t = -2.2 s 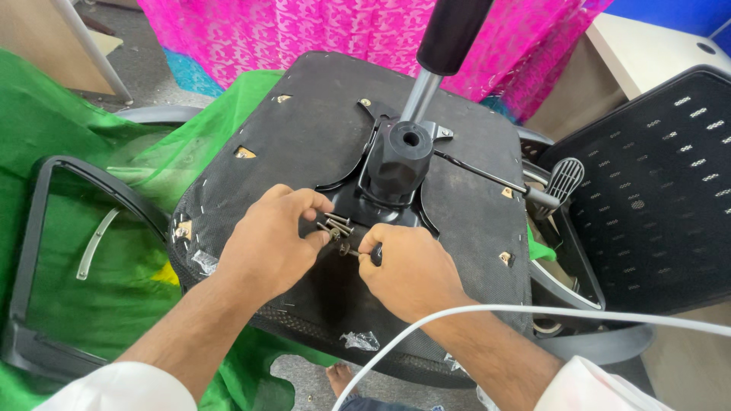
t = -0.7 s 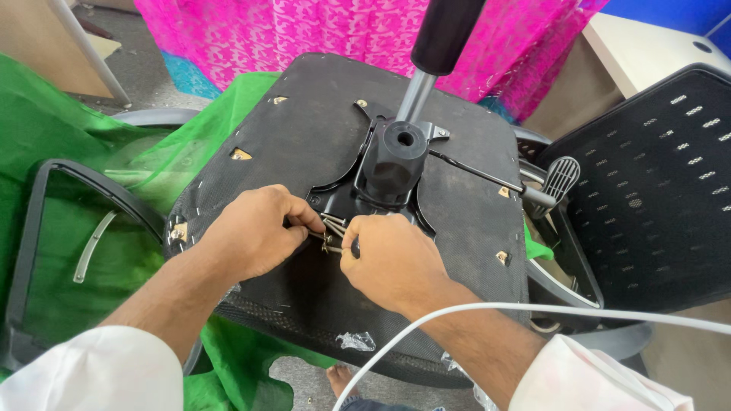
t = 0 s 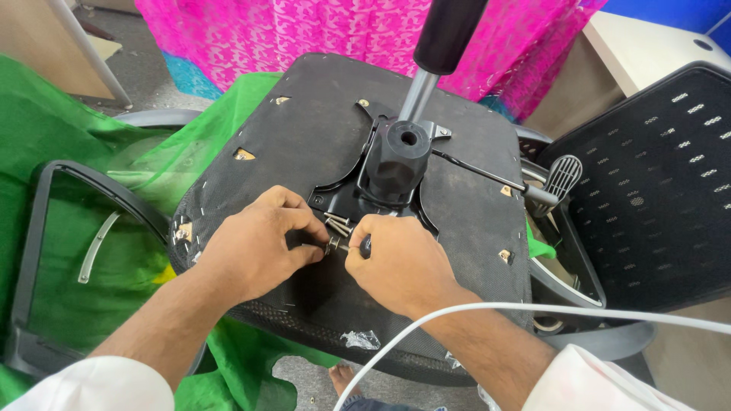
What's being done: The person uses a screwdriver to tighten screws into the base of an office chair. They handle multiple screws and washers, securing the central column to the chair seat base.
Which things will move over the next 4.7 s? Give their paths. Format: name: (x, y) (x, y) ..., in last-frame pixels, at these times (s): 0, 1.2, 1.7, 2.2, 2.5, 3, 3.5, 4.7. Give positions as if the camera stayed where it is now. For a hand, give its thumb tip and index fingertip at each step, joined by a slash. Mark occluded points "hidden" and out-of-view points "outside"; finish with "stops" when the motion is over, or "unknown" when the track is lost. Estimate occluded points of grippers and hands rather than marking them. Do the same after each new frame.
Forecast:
black-handled screwdriver: (365, 245) (364, 251) (367, 254) (366, 258) (367, 261) (365, 260) (367, 261) (370, 267)
silver screw with washer: (339, 245) (338, 254) (339, 256) (342, 260) (341, 258) (341, 258) (347, 256) (341, 252)
left hand: (322, 257)/(324, 236) (319, 254)/(323, 238) (318, 253)/(323, 239) (323, 260)/(323, 248) (319, 260)/(322, 246) (324, 260)/(330, 245) (318, 247)/(329, 237) (318, 254)/(329, 213)
right hand: (355, 252)/(358, 250) (353, 264)/(360, 264) (355, 264)/(359, 264) (351, 267)/(356, 262) (347, 265)/(356, 261) (342, 264)/(352, 257) (344, 269)/(353, 247) (346, 270)/(357, 253)

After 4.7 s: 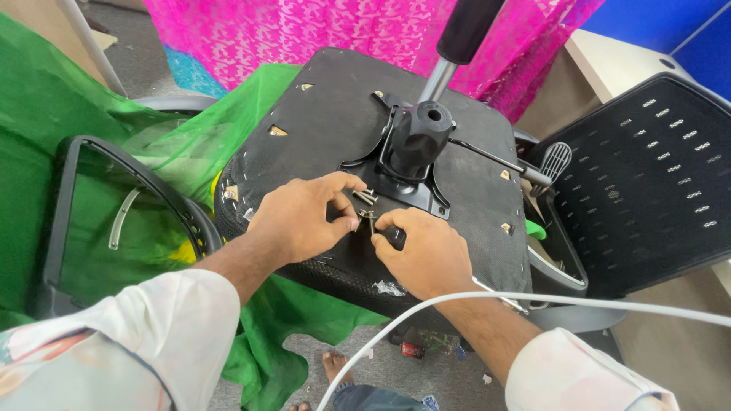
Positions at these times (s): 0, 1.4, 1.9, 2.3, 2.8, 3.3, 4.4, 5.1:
black office chair seat with column mechanism: (383, 180) (383, 180) (383, 180) (383, 180) (394, 189) (404, 170) (415, 173) (390, 170)
black-handled screwdriver: (395, 237) (408, 241) (428, 237) (553, 206) (568, 238) hidden (467, 389) (476, 342)
silver screw with washer: (371, 221) (390, 209) stops
silver screw with washer: (361, 216) (381, 209) stops
left hand: (351, 223)/(359, 188) (357, 197)/(349, 197) (346, 182)/(343, 173) (399, 144)/(398, 122) (233, 178)/(237, 170) (243, 177)/(251, 181) (298, 167)/(280, 102) (430, 136)/(442, 103)
right hand: (374, 239)/(382, 226) (386, 243)/(382, 208) (404, 240)/(407, 224) (518, 215)/(525, 212) (528, 237)/(534, 234) unknown

